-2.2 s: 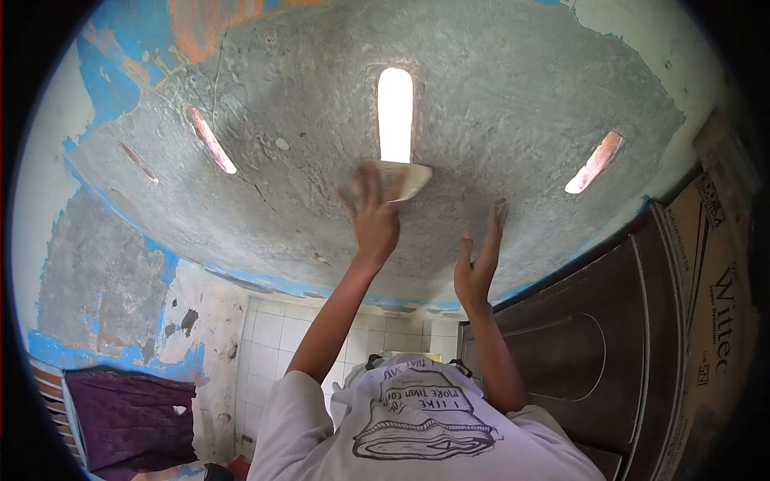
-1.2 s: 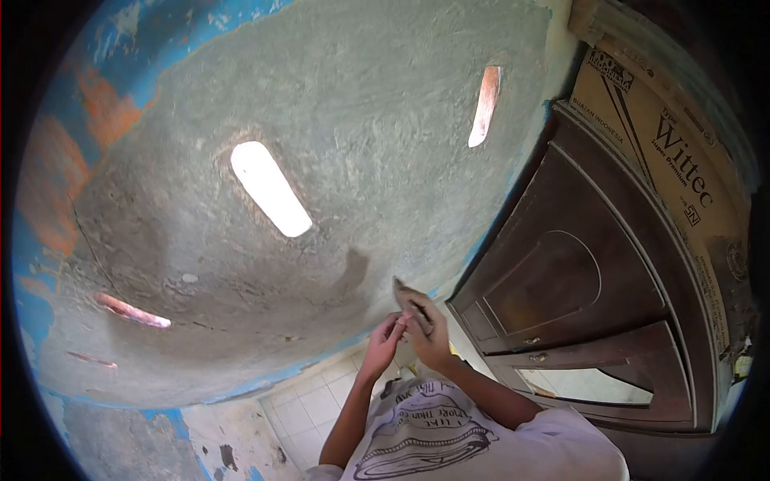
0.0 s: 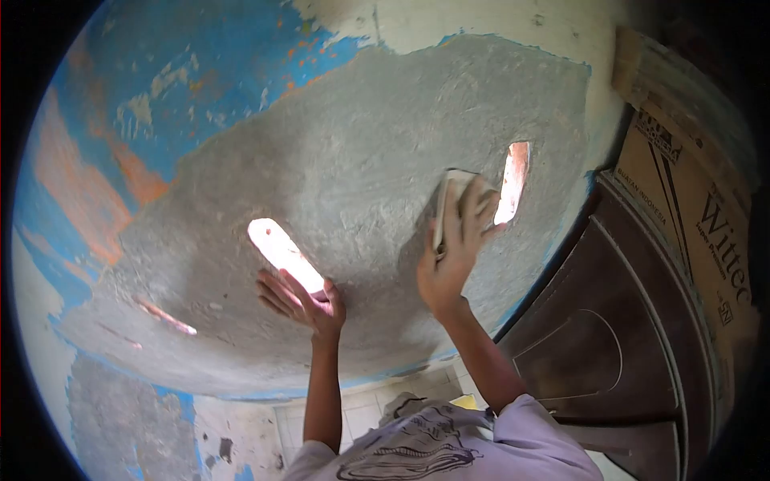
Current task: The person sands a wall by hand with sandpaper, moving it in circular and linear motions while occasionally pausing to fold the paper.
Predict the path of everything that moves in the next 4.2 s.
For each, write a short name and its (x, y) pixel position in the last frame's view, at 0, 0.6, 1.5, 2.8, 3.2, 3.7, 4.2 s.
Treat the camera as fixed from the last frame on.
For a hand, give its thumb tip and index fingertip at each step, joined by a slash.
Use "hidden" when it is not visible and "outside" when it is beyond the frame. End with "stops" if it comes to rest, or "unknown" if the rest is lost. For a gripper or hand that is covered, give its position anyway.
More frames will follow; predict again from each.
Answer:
folded maroon and beige sandpaper: (463, 207) (405, 248) (427, 223) (488, 176) (366, 253) (397, 210) (447, 192)
left hand: (327, 282)/(279, 268) (322, 283)/(279, 264) (335, 284)/(264, 280) (344, 298)/(287, 285) (340, 302)/(287, 286) unknown
right hand: (401, 251)/(409, 203) (405, 280)/(387, 241) (415, 253)/(408, 209) (434, 187)/(481, 151) (365, 273)/(355, 233) (379, 227)/(389, 183) (396, 209)/(430, 167)

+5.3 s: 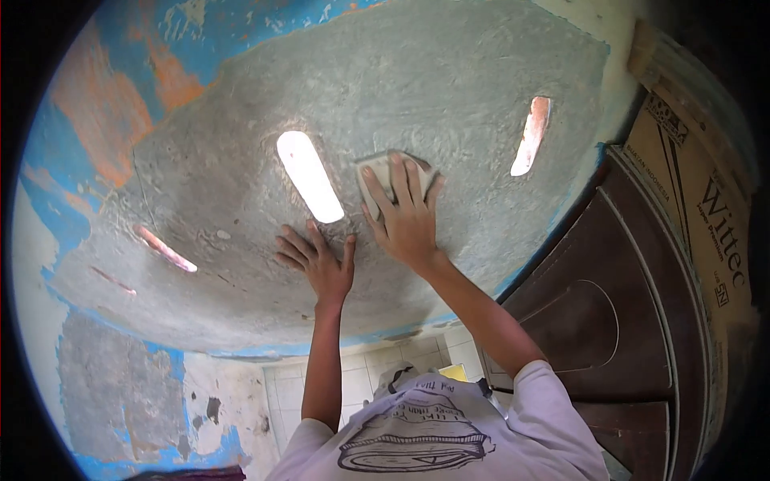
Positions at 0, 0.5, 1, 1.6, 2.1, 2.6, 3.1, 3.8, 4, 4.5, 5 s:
folded maroon and beige sandpaper: (392, 183) (407, 172) (404, 184) (355, 103) (400, 58) (443, 39) (441, 51) (486, 149) (418, 135) (410, 225) (452, 230)
left hand: (353, 242)/(306, 222) (354, 240)/(308, 223) (336, 244)/(296, 220) (336, 242)/(298, 221) (338, 244)/(298, 222) (336, 242)/(299, 221) (334, 242)/(301, 220) (337, 246)/(303, 225) (341, 247)/(304, 225) (342, 259)/(314, 233) (356, 258)/(317, 244)
right hand: (370, 208)/(373, 169) (380, 194)/(377, 154) (374, 204)/(371, 167) (341, 132)/(342, 76) (358, 98)/(376, 34) (395, 72)/(435, 16) (394, 81)/(436, 26) (442, 141)/(492, 119) (379, 159)/(401, 110) (382, 242)/(401, 206) (430, 231)/(463, 211)

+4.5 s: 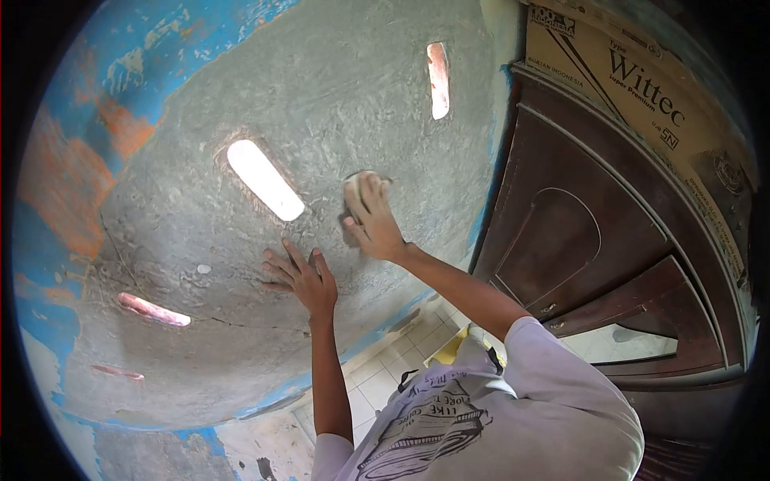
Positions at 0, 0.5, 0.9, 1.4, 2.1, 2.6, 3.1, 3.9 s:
folded maroon and beige sandpaper: (365, 195) (403, 186) (440, 140) (469, 131) (467, 98) (481, 102) (467, 112) (479, 97)
left hand: (317, 253)/(283, 240) (329, 247)/(289, 249) (348, 228)/(303, 248) (350, 221)/(307, 250) (371, 200)/(329, 233) unknown
right hand: (346, 221)/(350, 181) (384, 194)/(406, 167) (422, 153)/(440, 131) (456, 148)/(466, 121) (459, 122)/(462, 94) (466, 115)/(474, 89) (454, 128)/(461, 101) (461, 112)/(472, 85)

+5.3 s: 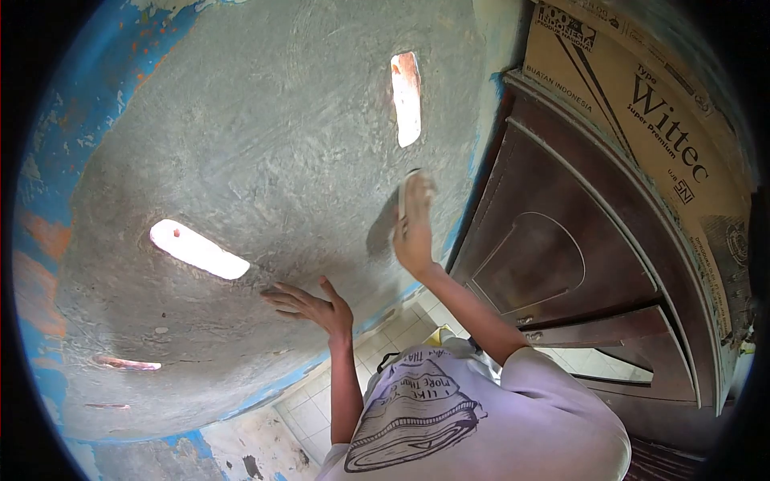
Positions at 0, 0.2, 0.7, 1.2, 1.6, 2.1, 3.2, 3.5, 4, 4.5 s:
folded maroon and beige sandpaper: (416, 195) (399, 187) (379, 225) (336, 247) (370, 304) (358, 341) (370, 362) (258, 363) (248, 332) (211, 333)
left hand: (321, 279)/(274, 284) (299, 277)/(252, 286) (293, 294)/(251, 289) (299, 302)/(267, 290) (346, 329)/(328, 314) (338, 337)/(343, 323) (368, 366)/(360, 359) (266, 366)/(249, 351) (262, 313)/(233, 311) (227, 321)/(200, 312)
right hand: (401, 210)/(410, 177) (389, 207)/(393, 171) (370, 248)/(375, 210) (333, 265)/(325, 234) (366, 307)/(362, 294) (366, 342)/(374, 346) (386, 354)/(395, 350) (378, 304)/(375, 301) (313, 298)/(317, 253) (310, 296)/(316, 252)

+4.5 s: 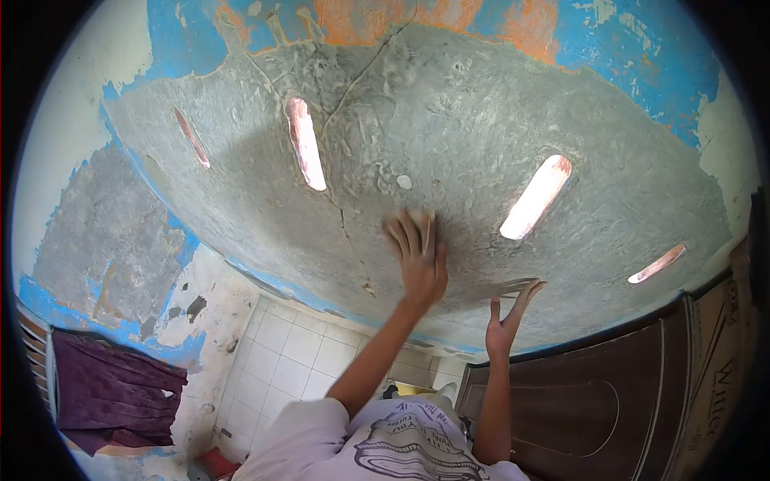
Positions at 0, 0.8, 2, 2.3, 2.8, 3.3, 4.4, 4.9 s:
folded maroon and beige sandpaper: (411, 232) (396, 183) (405, 257) (391, 179) (380, 124) (410, 223) (429, 265) (411, 239)
left hand: (439, 242)/(426, 210) (432, 200)/(418, 157) (429, 258)/(410, 236) (431, 191)/(407, 152) (431, 148)/(402, 96) (443, 231)/(426, 200) (451, 267)/(432, 242) (441, 243)/(412, 218)
right hand: (498, 295)/(538, 278) (497, 306)/(531, 286) (500, 299)/(534, 288) (501, 292)/(532, 287) (510, 295)/(531, 289) (524, 299)/(550, 298) (525, 291)/(555, 289) (523, 292)/(556, 290)

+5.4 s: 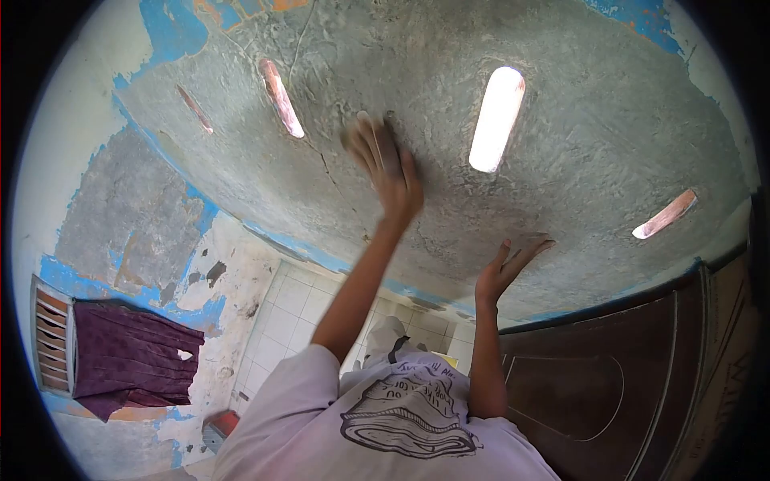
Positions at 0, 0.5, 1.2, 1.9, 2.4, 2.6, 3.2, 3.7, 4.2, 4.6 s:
folded maroon and beige sandpaper: (372, 142) (371, 135) (370, 124) (384, 160) (358, 84) (413, 203) (403, 200) (366, 102) (359, 80) (392, 191)
right hand: (511, 240)/(549, 238) (494, 229)/(540, 235) (496, 237)/(538, 234) (494, 233)/(535, 236) (489, 232)/(534, 236) (490, 237)/(535, 235) stops

